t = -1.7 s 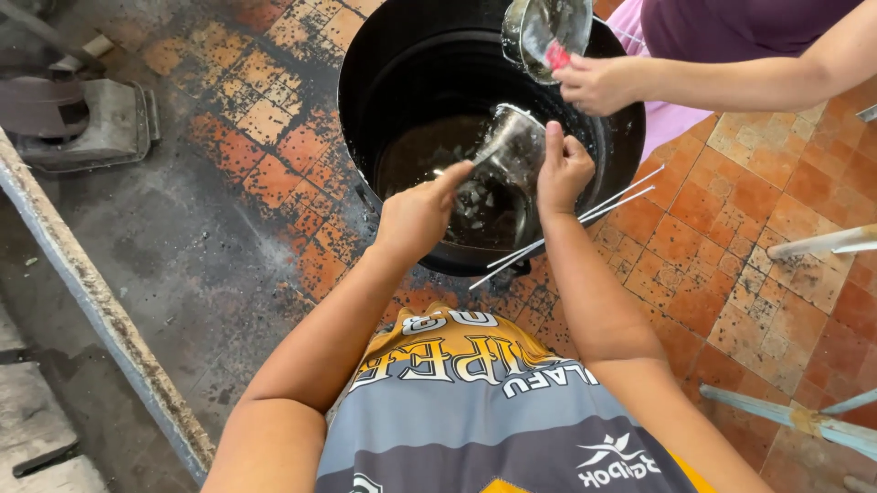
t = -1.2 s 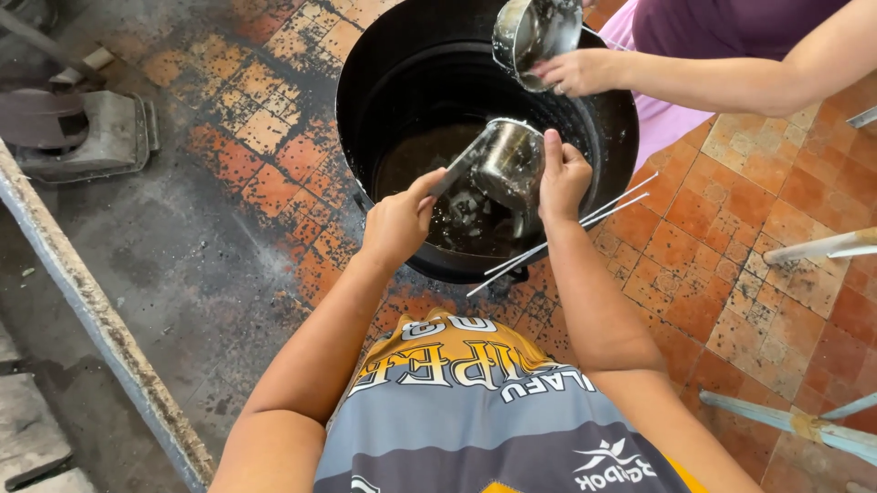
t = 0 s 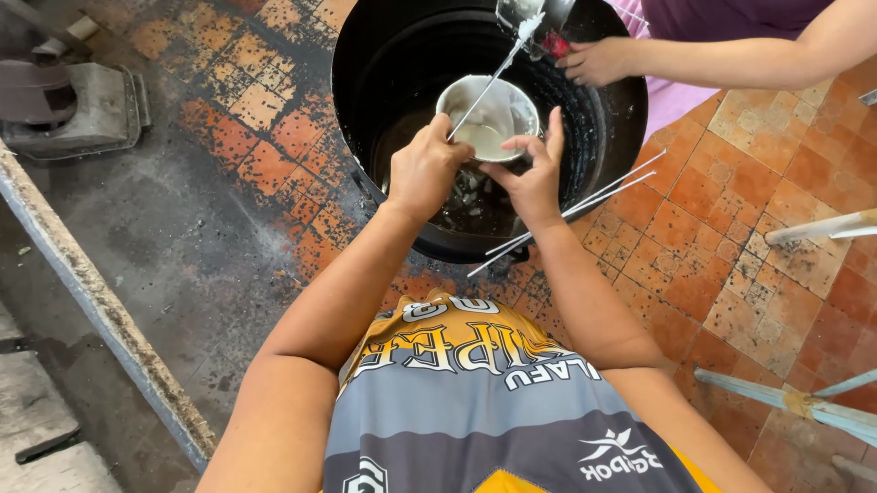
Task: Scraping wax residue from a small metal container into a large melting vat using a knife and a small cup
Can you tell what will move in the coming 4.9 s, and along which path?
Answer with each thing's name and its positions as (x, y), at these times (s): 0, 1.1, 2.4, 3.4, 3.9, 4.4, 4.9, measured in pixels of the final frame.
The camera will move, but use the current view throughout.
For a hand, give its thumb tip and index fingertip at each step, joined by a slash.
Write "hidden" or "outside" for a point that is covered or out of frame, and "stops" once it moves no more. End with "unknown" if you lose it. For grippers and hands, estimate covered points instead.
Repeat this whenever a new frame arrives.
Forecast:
small metal cup: (488, 118) (511, 110) (536, 108) (544, 91) (548, 100) (544, 107) (533, 121)
metal knife: (491, 82) (502, 154) (473, 121) (490, 141) (477, 100) (459, 97) (495, 107)
left hand: (469, 156)/(461, 163) (455, 196)/(493, 158) (413, 182)/(455, 142) (420, 185)/(467, 151) (428, 163)/(455, 125) (409, 157)/(432, 124) (435, 109)/(488, 102)
right hand: (479, 164)/(503, 151) (526, 146)/(542, 153) (531, 153)/(556, 148) (543, 137)/(563, 138) (544, 131)/(573, 126) (543, 147)/(578, 133) (551, 169)/(572, 139)

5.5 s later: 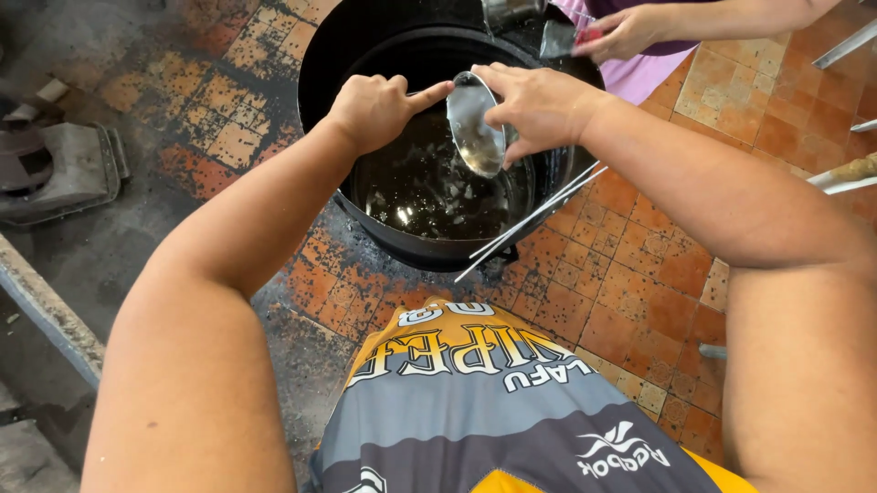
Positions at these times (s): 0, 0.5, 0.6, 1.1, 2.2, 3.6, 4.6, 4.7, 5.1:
small metal cup: (482, 123) (474, 90) (480, 89) (482, 91) (479, 79) (489, 55) (457, 41) (456, 39) (468, 47)
metal knife: (462, 82) (448, 113) (460, 107) (440, 64) (444, 90) (393, 56) (437, 37) (439, 55) (441, 10)
left hand: (405, 106)/(453, 83) (408, 119)/(440, 101) (402, 116)/(437, 101) (386, 95)/(431, 67) (380, 105)/(426, 80) (368, 100)/(378, 67) (385, 85)/(427, 39) (384, 91)/(427, 49) (394, 64)/(436, 20)
right hand: (508, 165)/(507, 130) (505, 139)/(505, 110) (510, 135)/(508, 108) (509, 137)/(514, 112) (509, 126)/(511, 103) (499, 102)/(528, 94) (499, 80)/(498, 58) (494, 77)/(498, 56) (494, 84)/(511, 56)

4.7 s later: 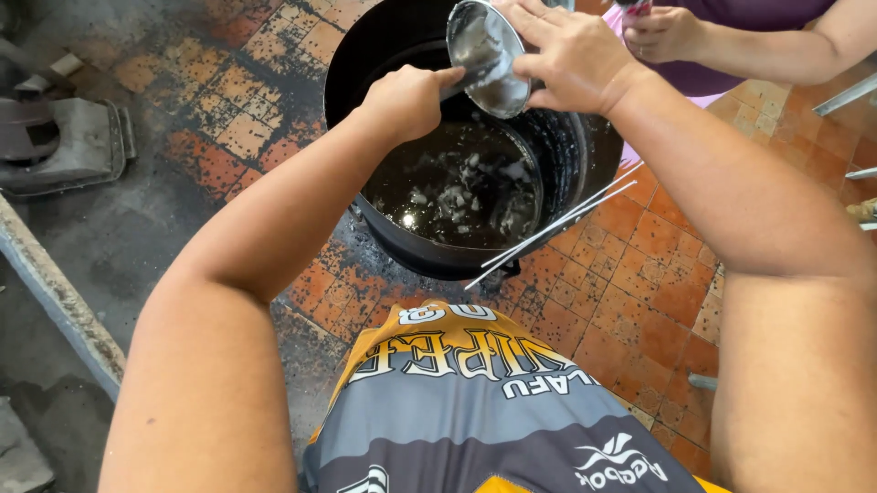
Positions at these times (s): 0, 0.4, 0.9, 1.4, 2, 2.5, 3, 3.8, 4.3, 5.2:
small metal cup: (492, 58) (501, 66) (492, 53) (489, 44) (510, 47) (496, 42) (491, 46) (495, 67) (494, 89) (491, 67)
metal knife: (473, 71) (479, 29) (464, 32) (469, 89) (465, 34) (464, 29) (485, 112) (513, 104) (489, 110) (473, 70)
left hand: (417, 100)/(461, 64) (428, 76)/(472, 37) (426, 75)/(466, 37) (438, 102)/(468, 73) (395, 98)/(441, 53) (407, 95)/(453, 47) (462, 132)/(477, 102) (458, 133)/(498, 98) (473, 135)/(483, 128) (426, 94)/(466, 73)
right hand: (524, 96)/(531, 77) (523, 104)/(543, 79) (516, 92)/(536, 77) (515, 67)/(541, 74) (544, 80)/(557, 82) (526, 68)/(542, 82) (506, 84)/(534, 92) (517, 97)/(541, 100) (507, 118)/(532, 118) (529, 96)/(526, 88)

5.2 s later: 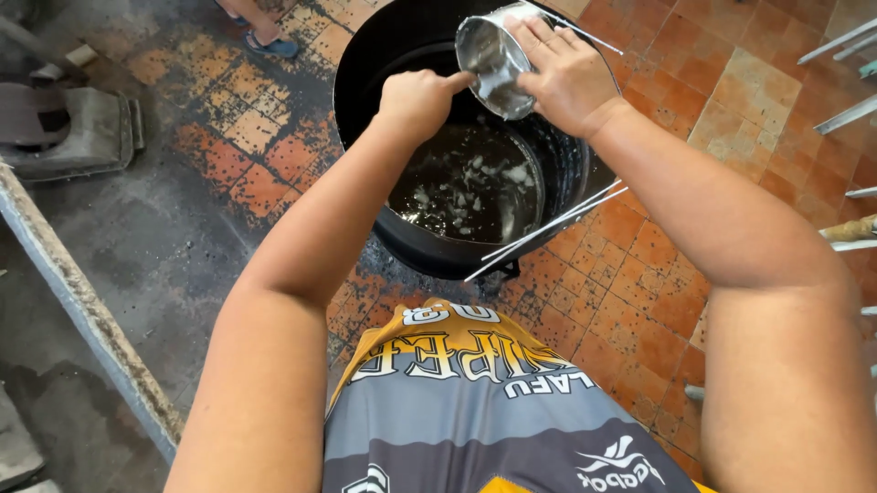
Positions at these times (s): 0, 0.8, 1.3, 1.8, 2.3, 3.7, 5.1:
small metal cup: (499, 64) (495, 33) (493, 25) (494, 26) (543, 24) (463, 164) (494, 145)
metal knife: (481, 67) (460, 9) (456, 61) (481, 94) (442, 100) (390, 116) (339, 154)
left hand: (434, 89)/(474, 70) (416, 65)/(457, 24) (417, 89)/(452, 55) (442, 118)/(461, 86) (402, 134)/(427, 101) (367, 152)/(375, 136) (319, 148)/(323, 152)
right hand: (535, 95)/(532, 86) (536, 71)/(541, 60) (535, 55)/(541, 54) (530, 43)/(538, 55) (541, 57)/(566, 45) (479, 158)/(494, 165) (526, 153)/(536, 165)

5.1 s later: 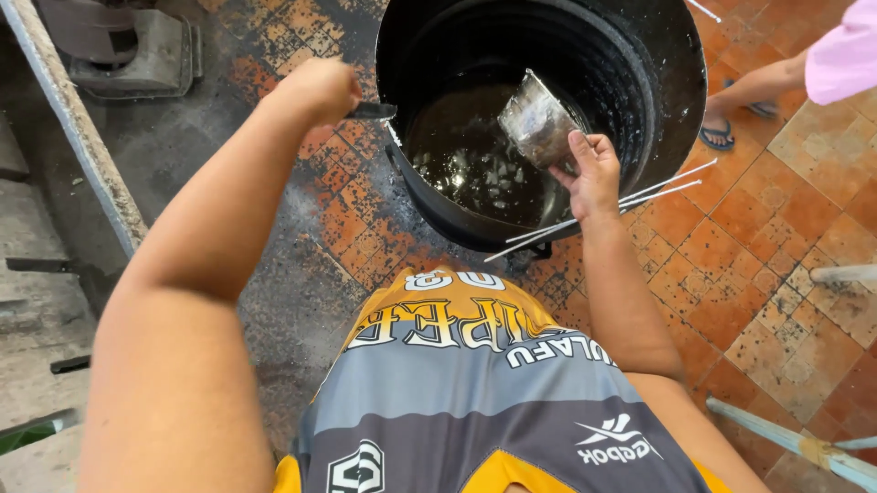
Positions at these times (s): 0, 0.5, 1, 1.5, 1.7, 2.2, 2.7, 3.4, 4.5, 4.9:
small metal cup: (539, 120) (540, 130) (559, 99) (559, 88) (557, 103) (540, 110) (532, 69) (558, 31) (538, 75) (501, 81)
metal knife: (371, 111) (392, 143) (408, 129) (433, 49) (490, 64) (529, 79) (517, 48) (545, 12) (541, 118) (501, 121)
left hand: (351, 103)/(355, 107) (373, 125)/(377, 132) (378, 143)/(399, 114) (397, 89)/(408, 65) (437, 71)/(466, 49) (509, 78)/(512, 67) (472, 60)/(485, 49) (446, 55)/(512, 17) (463, 155)/(514, 121) (446, 149)/(483, 123)
right hand: (573, 134)/(583, 149) (574, 140)/(586, 155) (551, 143)/(576, 142) (567, 135)/(592, 125) (580, 144)/(605, 120) (583, 148)/(594, 105) (574, 117)/(591, 79) (563, 86)/(580, 92) (539, 127)/(546, 140) (509, 130)/(521, 142)

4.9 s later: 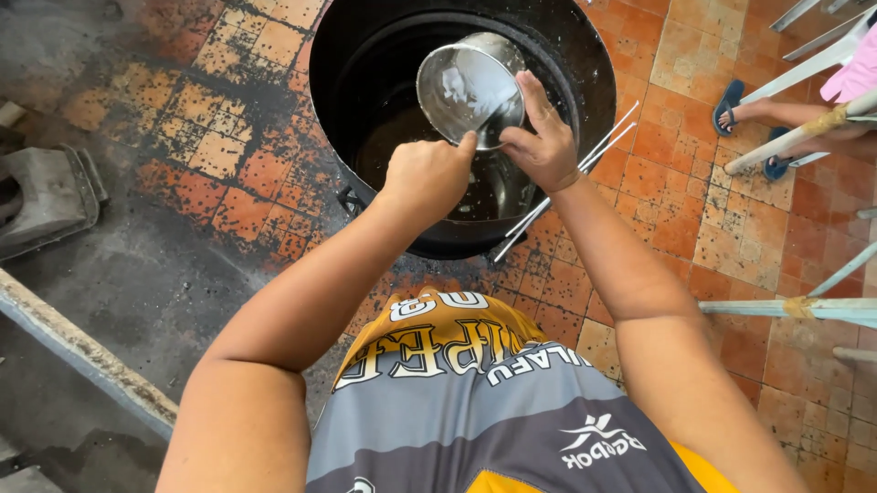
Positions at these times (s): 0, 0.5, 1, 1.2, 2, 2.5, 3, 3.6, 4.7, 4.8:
small metal cup: (473, 90) (455, 96) (501, 55) (499, 53) (464, 20) (462, 30) (469, 31) (489, 24) (505, 19) (505, 17)
metal knife: (485, 125) (462, 125) (471, 69) (465, 44) outside (433, 8) outside (460, 5) (479, 16) outside
left hand: (445, 166)/(467, 132) (437, 166)/(446, 152) (416, 98)/(430, 89) (411, 77)/(441, 51) (379, 30)/(410, 6) (377, 27)/(412, 18) (381, 24)/(421, 7) (395, 21)/(444, 5) (413, 14)/(461, 1) (414, 10)/outside
right hand: (494, 131)/(508, 137) (476, 137)/(490, 146) (514, 100)/(534, 99) (523, 88)/(541, 84) (490, 62)/(509, 64) (483, 68)/(500, 72) (493, 73)/(508, 76) (517, 66)/(529, 70) (528, 58)/(539, 66) (528, 60)/(538, 67)

